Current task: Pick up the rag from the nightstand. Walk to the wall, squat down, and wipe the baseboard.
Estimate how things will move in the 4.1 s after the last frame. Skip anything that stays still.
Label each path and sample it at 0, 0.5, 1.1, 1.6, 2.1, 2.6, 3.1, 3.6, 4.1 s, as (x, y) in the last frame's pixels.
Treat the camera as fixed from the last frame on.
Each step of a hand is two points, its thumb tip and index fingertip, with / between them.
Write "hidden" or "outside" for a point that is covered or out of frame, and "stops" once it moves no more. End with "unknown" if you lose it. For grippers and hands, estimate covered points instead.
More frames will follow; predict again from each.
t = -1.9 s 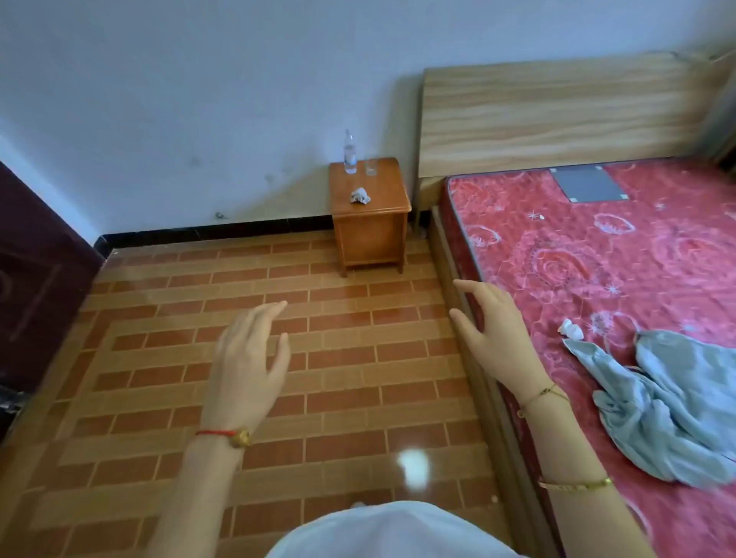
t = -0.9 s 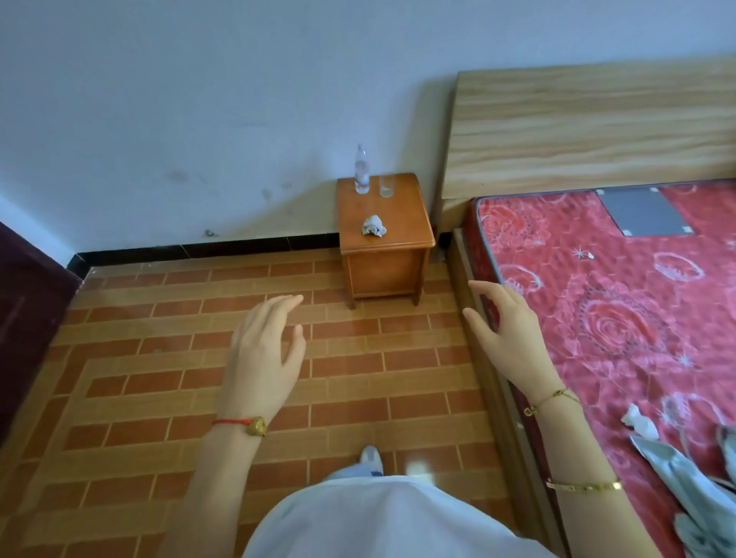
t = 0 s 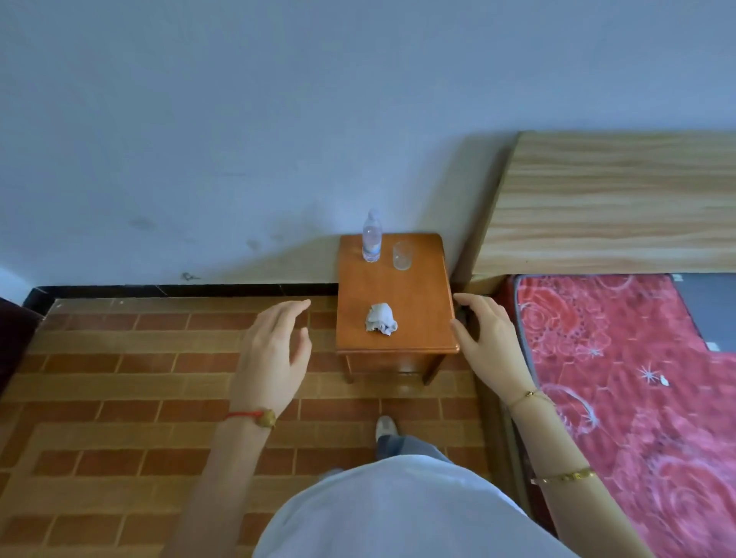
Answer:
crumpled light gray rag: (381, 319) (381, 319) (381, 319) (372, 317) (366, 271) (287, 274) (72, 393) outside outside
left hand: (299, 333)/(304, 306) (329, 287)/(334, 270) (346, 329)/(343, 316) (345, 330)/(343, 315) (292, 306)/(292, 294) (189, 371)/(189, 356) outside outside outside
right hand: (453, 320)/(455, 296) (407, 277)/(410, 261) (373, 318)/(380, 302) (378, 323)/(373, 310) (373, 280)/(366, 257) (295, 280)/(281, 258) (83, 399)/(59, 376) outside outside

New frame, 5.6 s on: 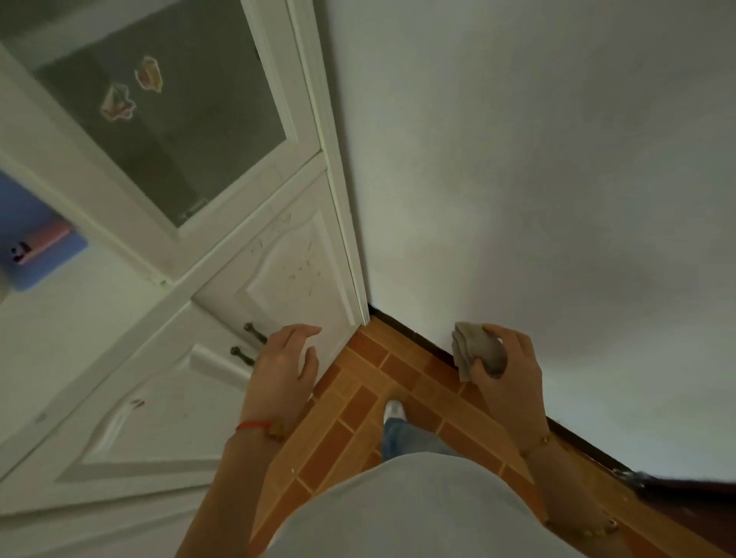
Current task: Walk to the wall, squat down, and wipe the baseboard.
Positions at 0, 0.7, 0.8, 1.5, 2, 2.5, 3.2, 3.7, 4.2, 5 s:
crumpled light gray rag: (476, 350) (440, 284) (434, 289) (402, 345) (386, 339) (368, 327) (370, 328) (394, 340) (402, 346) (399, 343)
left hand: (308, 350)/(317, 330) (350, 260)/(357, 256) (355, 267)/(362, 264) (367, 337)/(372, 333) (363, 348)/(367, 341) stops
right hand: (478, 359)/(484, 332) (437, 292)/(448, 273) (430, 296)/(442, 279) (402, 348)/(404, 336) (384, 343)/(390, 335) (368, 332)/(370, 323) (370, 333)/(372, 327) (394, 345)/(396, 341) (402, 351)/(406, 346) (400, 348)/(404, 343)

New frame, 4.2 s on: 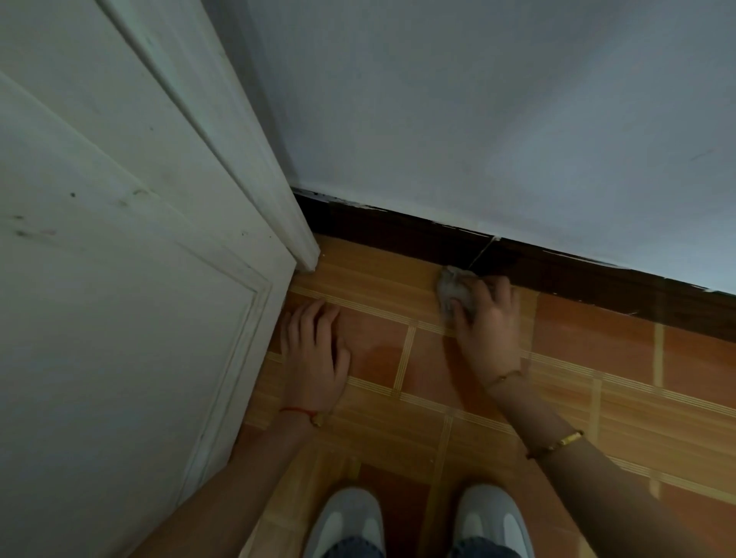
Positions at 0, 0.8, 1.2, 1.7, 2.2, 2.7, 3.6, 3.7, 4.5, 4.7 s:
crumpled light gray rag: (455, 291) (444, 286) (350, 263) (429, 266) (436, 254) (370, 243) (442, 246) (434, 244) (412, 253) (382, 249)
right hand: (460, 304)/(468, 287) (451, 298)/(456, 279) (361, 282)/(355, 260) (427, 263)/(453, 259) (437, 250)/(459, 258) (370, 240)/(392, 247) (444, 240)/(473, 252) (434, 237)/(464, 248) (408, 251)/(435, 256) (379, 252)/(404, 249)

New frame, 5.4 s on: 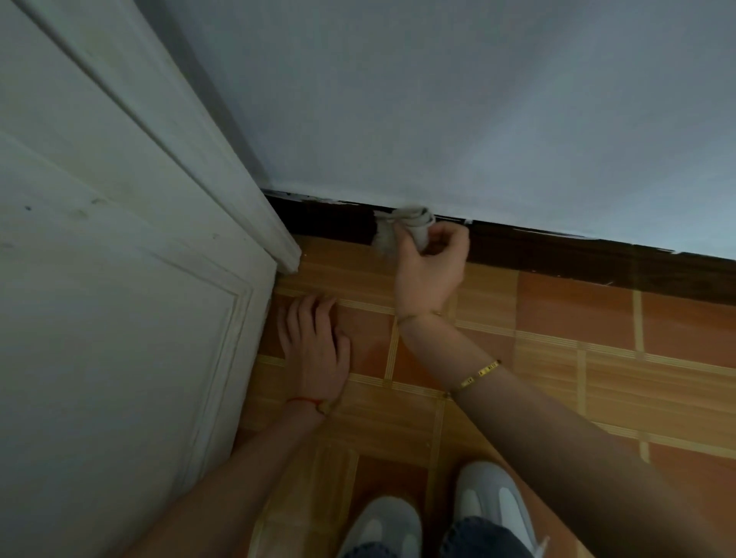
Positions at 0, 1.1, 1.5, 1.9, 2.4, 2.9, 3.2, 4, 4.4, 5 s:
crumpled light gray rag: (404, 230) (454, 277) (489, 282) (415, 278) (539, 289) (584, 300) (586, 299) (578, 297) (546, 283) (550, 264)
left hand: (335, 331)/(330, 302) (389, 315)/(384, 292) (387, 316)/(383, 291) (387, 317)/(382, 291) (387, 318)/(383, 293) (443, 322)/(441, 297) stops
right hand: (399, 226)/(427, 228) (455, 286)/(463, 263) (495, 289)/(503, 274) (424, 286)/(425, 269) (545, 295)/(557, 284) (592, 311)/(605, 295) (595, 308)/(607, 294) (583, 306)/(599, 293) (548, 283)/(567, 272) (553, 269)/(579, 264)

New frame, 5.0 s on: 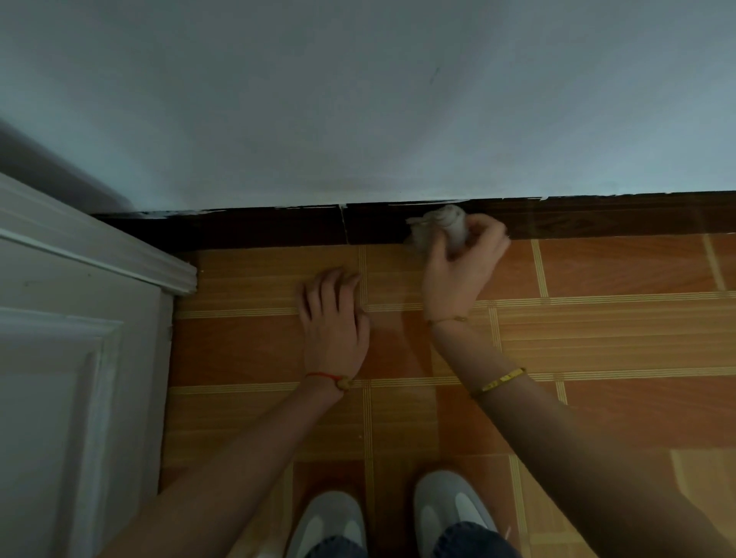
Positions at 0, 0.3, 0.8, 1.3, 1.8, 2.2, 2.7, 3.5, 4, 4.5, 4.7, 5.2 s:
crumpled light gray rag: (439, 230) (421, 230) (425, 233) (374, 226) (422, 233) (498, 231) (506, 225) (490, 253) (438, 266) (476, 261) (470, 261) (527, 255)
left hand: (354, 307)/(353, 280) (356, 307)/(353, 280) (357, 309)/(355, 282) (372, 318)/(352, 302) (355, 308)/(353, 281) (355, 307)/(352, 282) (373, 312)/(375, 283) (396, 305)/(394, 278) (396, 305)/(393, 277) (398, 306)/(393, 276) (397, 307)/(394, 276) (420, 311)/(404, 280)
right hand: (443, 235)/(465, 224) (418, 240)/(441, 224) (425, 243)/(446, 226) (377, 234)/(394, 217) (417, 246)/(435, 231) (499, 240)/(519, 226) (513, 230)/(534, 215) (499, 264)/(506, 243) (450, 272)/(451, 254) (483, 268)/(488, 248) (478, 268)/(481, 245) (535, 262)/(546, 245)

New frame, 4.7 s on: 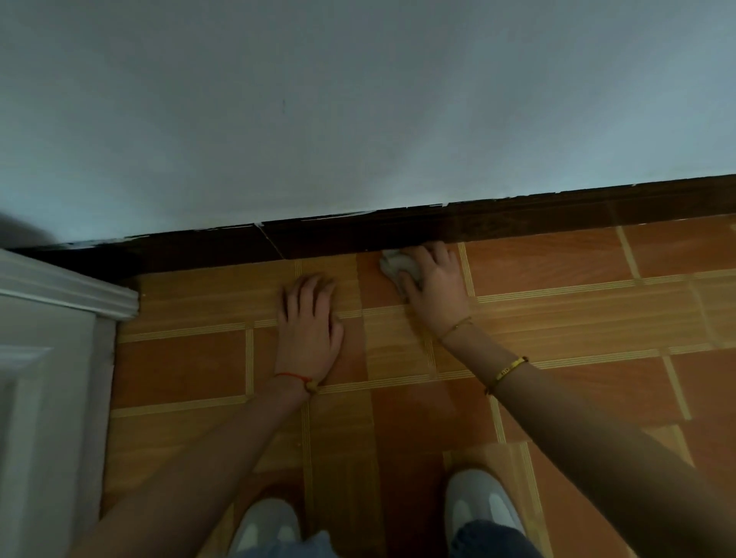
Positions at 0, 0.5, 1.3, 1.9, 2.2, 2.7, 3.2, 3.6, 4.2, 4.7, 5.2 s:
crumpled light gray rag: (398, 267) (452, 257) (469, 256) (418, 239) (498, 229) (453, 225) (396, 233) (454, 242) (513, 225) (500, 223) (422, 261)
left hand: (332, 316)/(330, 286) (351, 317)/(339, 289) (385, 310)/(377, 281) stops
right hand: (405, 273)/(407, 251) (459, 263)/(468, 246) (473, 263)/(482, 246) (423, 241)/(442, 226) (501, 230)/(521, 219) (457, 228)/(474, 212) (401, 242)/(408, 223) (455, 253)/(469, 236) (516, 228)/(535, 217) (504, 220)/(524, 210) (431, 271)/(430, 249)

